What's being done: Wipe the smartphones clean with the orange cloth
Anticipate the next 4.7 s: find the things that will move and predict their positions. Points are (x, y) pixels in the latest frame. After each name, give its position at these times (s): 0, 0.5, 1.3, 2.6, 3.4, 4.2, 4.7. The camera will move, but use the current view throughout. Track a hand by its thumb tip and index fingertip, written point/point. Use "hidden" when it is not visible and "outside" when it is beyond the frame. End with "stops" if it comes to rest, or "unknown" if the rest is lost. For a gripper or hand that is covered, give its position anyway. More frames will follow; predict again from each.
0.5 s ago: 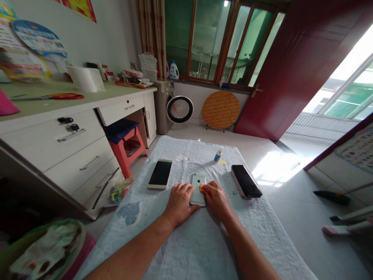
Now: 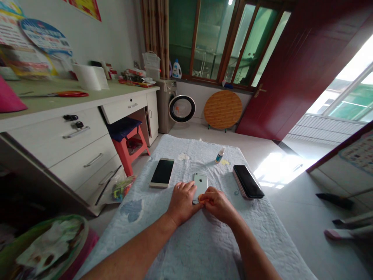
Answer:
orange cloth: (203, 201) (205, 188) (206, 181) (200, 178) (207, 173) (197, 172) (207, 173)
right hand: (206, 202)/(198, 203) (207, 190)/(203, 191) (206, 180)/(204, 181) (201, 178)/(199, 183) (207, 172)/(205, 174) (200, 171)/(196, 172) (208, 172)/(207, 175)

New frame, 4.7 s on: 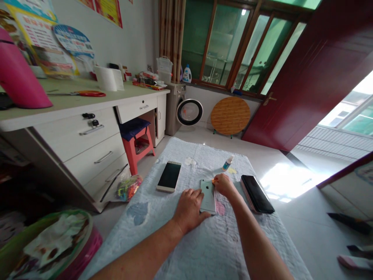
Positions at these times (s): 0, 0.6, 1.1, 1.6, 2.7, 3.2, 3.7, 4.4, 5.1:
orange cloth: (214, 180) (203, 178) hidden hidden (202, 183) (205, 187) (205, 188) (214, 189) (203, 186)
right hand: (215, 180)/(213, 183) (206, 176)/(203, 178) (203, 179)/(200, 182) (199, 189)/(199, 189) (201, 185)/(199, 186) (206, 191)/(201, 194) (207, 191)/(202, 193) (217, 190)/(212, 190) (205, 190)/(199, 192)

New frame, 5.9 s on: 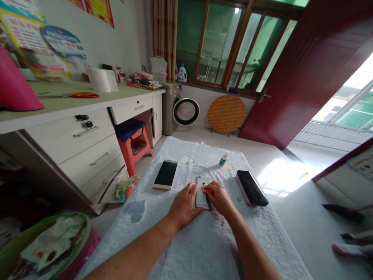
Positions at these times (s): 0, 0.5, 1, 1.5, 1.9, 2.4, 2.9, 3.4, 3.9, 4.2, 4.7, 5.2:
orange cloth: (205, 188) (198, 196) (202, 200) (204, 200) (203, 199) (203, 198) (202, 197) (205, 204) (203, 193) (197, 199) (206, 207) (209, 190)
left hand: (203, 209)/(200, 185) (203, 206)/(202, 185) (205, 209)/(201, 197) (204, 210)/(201, 195) stops
right hand: (207, 191)/(202, 192) (200, 199)/(194, 202) (206, 203)/(200, 205) (208, 202)/(201, 204) (206, 200)/(200, 201) (206, 200)/(200, 201) (206, 200)/(201, 201) (208, 206)/(202, 208) (205, 196)/(201, 198) (200, 202)/(196, 206) (211, 207)/(203, 211) (210, 190)/(206, 191)

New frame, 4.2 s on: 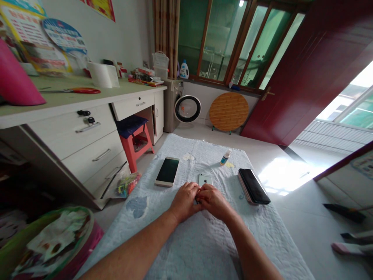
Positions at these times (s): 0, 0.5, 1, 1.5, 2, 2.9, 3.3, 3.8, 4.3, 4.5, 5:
orange cloth: (199, 196) (208, 204) (211, 188) (209, 176) (200, 172) (200, 182) (200, 188) (202, 177) (204, 197) (204, 187) (210, 184)
left hand: (206, 205)/(203, 193) (206, 208)/(203, 189) (206, 207)/(204, 190) (205, 207)/(204, 191) (207, 207)/(204, 189) (204, 205)/(201, 181) (202, 202)/(200, 183) (204, 204)/(204, 193) stops
right hand: (202, 199)/(197, 203) (213, 205)/(205, 208) (212, 188)/(208, 188) (211, 176)/(208, 176) (202, 172)/(198, 174) (201, 198)/(194, 201) (202, 189)/(196, 191) (205, 176)/(200, 177) (206, 198)/(202, 203) (206, 187)/(201, 190) (210, 185)/(207, 186)

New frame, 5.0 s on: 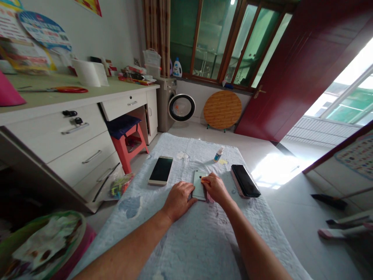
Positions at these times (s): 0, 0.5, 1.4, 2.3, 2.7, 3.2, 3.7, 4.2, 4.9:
orange cloth: (203, 180) (205, 187) hidden (209, 181) (215, 182) (222, 180) (226, 184) stops
left hand: (199, 198)/(197, 191) (196, 199)/(198, 189) (202, 188)/(201, 184) (199, 193)/(199, 185) (189, 188)/(191, 180) (194, 189)/(197, 181) (206, 198)/(207, 187) (199, 200)/(201, 189) (191, 191)/(200, 181)
right hand: (204, 181)/(200, 183) (205, 187)/(201, 189) (207, 187)/(202, 183) (210, 186)/(206, 183) (216, 184)/(213, 181) (223, 182)/(221, 177) (209, 184)/(206, 179) (208, 188)/(209, 178) (204, 193)/(206, 178)

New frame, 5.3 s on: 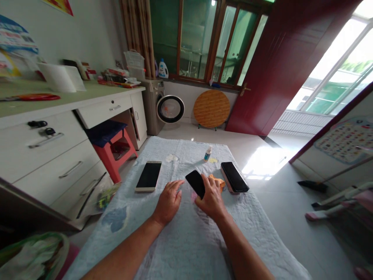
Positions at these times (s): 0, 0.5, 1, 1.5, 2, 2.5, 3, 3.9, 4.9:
silver iPhone with black screen: (198, 184) (233, 171) (233, 174) stops
orange cloth: (217, 183) (217, 183) (217, 183) (217, 183) (217, 183) (217, 183) (217, 183) (207, 179) (199, 179)
large gold smartphone: (149, 177) (149, 177) (149, 177) (149, 177) (150, 174) (151, 175) (150, 174) (180, 183) (190, 187)
left hand: (179, 191)/(186, 181) (181, 193)/(186, 184) (181, 193)/(186, 185) (180, 192)/(185, 185) (161, 178)/(160, 168) (156, 181)/(145, 170) (154, 180)/(142, 168) (181, 194)/(178, 177) (189, 204)/(188, 188)
right hand: (200, 195)/(201, 175) (231, 177)/(239, 165) (232, 179)/(240, 167) (229, 178)/(240, 169) (211, 180)/(211, 170) (209, 184)/(209, 175) (209, 185)/(209, 177) (211, 184)/(209, 174) (204, 184)/(202, 184)

